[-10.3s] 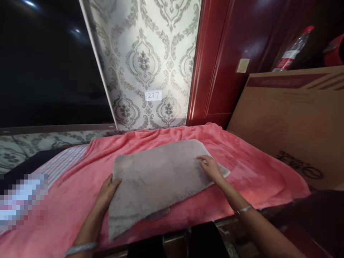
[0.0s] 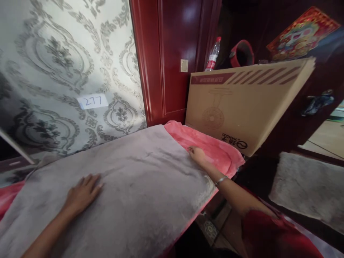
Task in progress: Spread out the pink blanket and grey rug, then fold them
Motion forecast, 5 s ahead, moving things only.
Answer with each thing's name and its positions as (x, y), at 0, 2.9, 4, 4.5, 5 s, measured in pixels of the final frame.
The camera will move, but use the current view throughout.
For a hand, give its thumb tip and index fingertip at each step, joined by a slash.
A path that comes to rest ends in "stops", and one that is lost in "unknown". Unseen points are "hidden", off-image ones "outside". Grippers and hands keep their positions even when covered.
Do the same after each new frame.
grey towel with pale stripes: (311, 188) hidden (135, 212) (100, 234) (96, 256)
left hand: (97, 184)/(97, 177) (101, 196)/(107, 189) (116, 232)/(113, 218) outside/(13, 250) outside

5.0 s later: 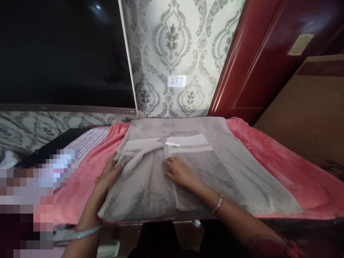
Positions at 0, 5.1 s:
grey towel with pale stripes: (164, 178) (188, 166)
left hand: (124, 161)/(119, 152) (132, 135)/(129, 137)

